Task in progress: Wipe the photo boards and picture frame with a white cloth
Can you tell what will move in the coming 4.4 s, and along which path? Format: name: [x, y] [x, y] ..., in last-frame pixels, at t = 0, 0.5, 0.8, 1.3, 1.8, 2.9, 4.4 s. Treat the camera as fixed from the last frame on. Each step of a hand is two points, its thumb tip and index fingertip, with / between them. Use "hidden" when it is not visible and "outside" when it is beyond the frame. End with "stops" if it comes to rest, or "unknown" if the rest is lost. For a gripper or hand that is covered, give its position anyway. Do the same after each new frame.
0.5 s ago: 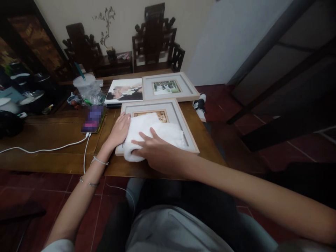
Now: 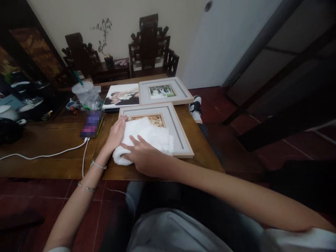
white cloth: [143, 140] [202, 134] [176, 109] [140, 105] [181, 106] [177, 110] [185, 128]
left hand: [124, 120]/[130, 118] [131, 128]/[134, 123] [132, 128]/[135, 123] [132, 128]/[136, 126] [131, 128]/[135, 126] [130, 125]/[132, 122] [128, 125]/[131, 121]
right hand: [137, 159]/[125, 158] [204, 153]/[178, 153] [176, 120]/[160, 118] [139, 117]/[132, 119] [183, 117]/[166, 120] [180, 122]/[162, 121] [188, 148]/[167, 143]

